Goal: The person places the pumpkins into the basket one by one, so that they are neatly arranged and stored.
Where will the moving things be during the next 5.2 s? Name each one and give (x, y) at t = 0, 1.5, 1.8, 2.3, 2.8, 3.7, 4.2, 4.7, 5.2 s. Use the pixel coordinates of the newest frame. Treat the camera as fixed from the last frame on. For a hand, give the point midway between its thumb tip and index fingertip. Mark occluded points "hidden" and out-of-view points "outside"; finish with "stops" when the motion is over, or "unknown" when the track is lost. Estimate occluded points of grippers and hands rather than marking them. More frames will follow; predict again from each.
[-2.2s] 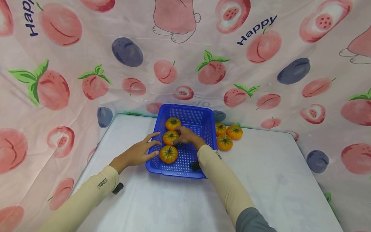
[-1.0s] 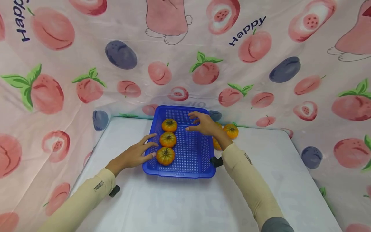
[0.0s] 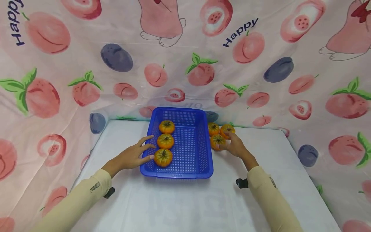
small orange pumpkin: (217, 142) (218, 143) (219, 144) (220, 144) (222, 141) (222, 135) (219, 132) (214, 128) (207, 125)
right hand: (221, 138) (220, 142) (220, 142) (221, 142) (223, 140) (222, 135) (221, 131) (215, 127) (208, 124)

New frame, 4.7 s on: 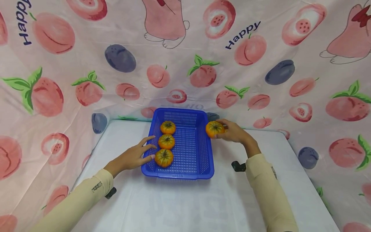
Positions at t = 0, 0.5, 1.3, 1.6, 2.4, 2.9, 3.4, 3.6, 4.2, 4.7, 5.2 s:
small orange pumpkin: (215, 129) (208, 126) (196, 122) (192, 123) (185, 127) stops
right hand: (216, 128) (209, 125) (197, 121) (193, 122) (186, 125) (187, 127) (187, 128) (187, 128) (187, 121) (191, 113) (208, 116)

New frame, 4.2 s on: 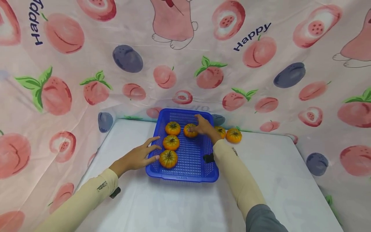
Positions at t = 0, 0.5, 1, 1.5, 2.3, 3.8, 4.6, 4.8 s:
right hand: (192, 122) (197, 114) (214, 118) (229, 126) (237, 135) (238, 137) stops

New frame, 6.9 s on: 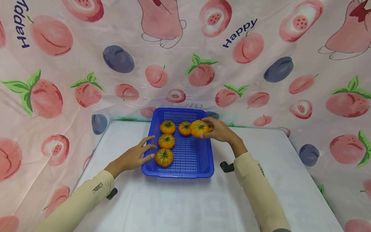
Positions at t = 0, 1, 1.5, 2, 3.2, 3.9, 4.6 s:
small orange pumpkin: (199, 129) (188, 131) (186, 138) (185, 142) stops
right hand: (201, 128) (191, 131) (187, 137) (187, 140) (187, 140) (187, 139) (189, 130)

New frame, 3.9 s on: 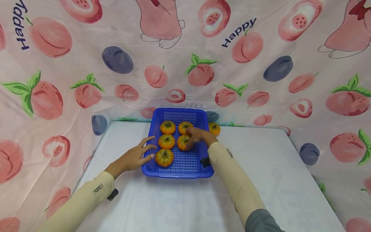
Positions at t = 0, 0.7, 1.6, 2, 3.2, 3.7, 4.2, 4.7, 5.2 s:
small orange pumpkin: (214, 130) (214, 130) (214, 130) (214, 130) (214, 130) (217, 133) (220, 133) stops
right hand: (187, 139) (189, 130) (213, 124) (217, 129) (215, 130) (218, 133) (222, 133) stops

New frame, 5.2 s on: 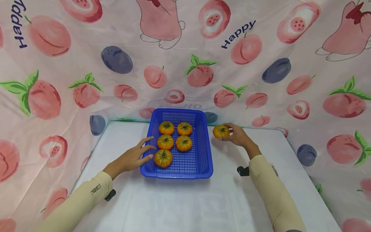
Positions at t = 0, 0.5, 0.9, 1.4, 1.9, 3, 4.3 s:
small orange pumpkin: (221, 132) (219, 127) (214, 126) (208, 124) (202, 125) (190, 129) (186, 132)
right hand: (223, 132) (220, 127) (216, 126) (209, 123) (203, 124) (191, 127) (188, 132)

